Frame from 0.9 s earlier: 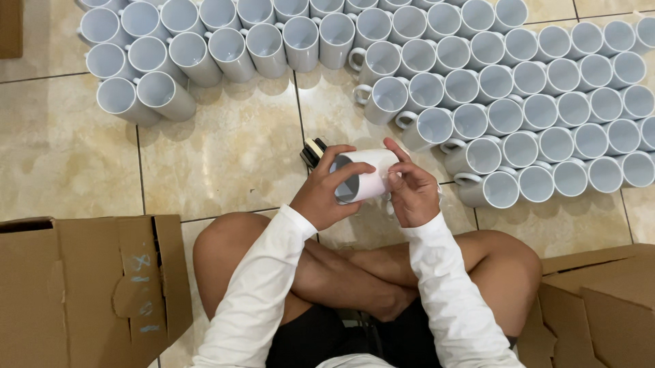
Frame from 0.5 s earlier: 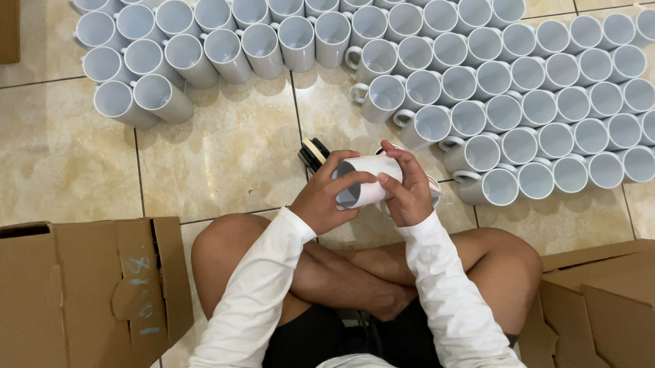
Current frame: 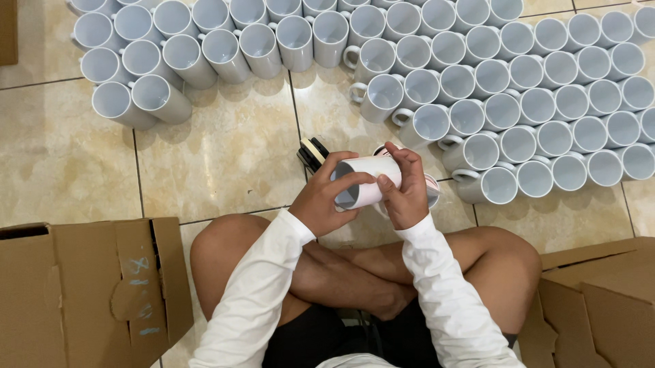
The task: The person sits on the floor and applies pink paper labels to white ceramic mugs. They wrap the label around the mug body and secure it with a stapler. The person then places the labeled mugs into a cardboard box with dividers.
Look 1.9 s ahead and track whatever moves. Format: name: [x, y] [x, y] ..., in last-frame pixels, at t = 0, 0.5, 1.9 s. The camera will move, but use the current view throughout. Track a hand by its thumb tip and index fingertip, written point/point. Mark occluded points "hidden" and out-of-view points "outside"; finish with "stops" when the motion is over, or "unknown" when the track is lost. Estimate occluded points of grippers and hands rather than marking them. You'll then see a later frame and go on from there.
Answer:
white mug with pink label: [366, 181] [322, 145] [309, 143]
left hand: [358, 206]/[372, 181] [330, 173]/[313, 136] [321, 172]/[296, 130]
right hand: [379, 174]/[397, 155] [358, 181]/[357, 172] [357, 202]/[366, 195]

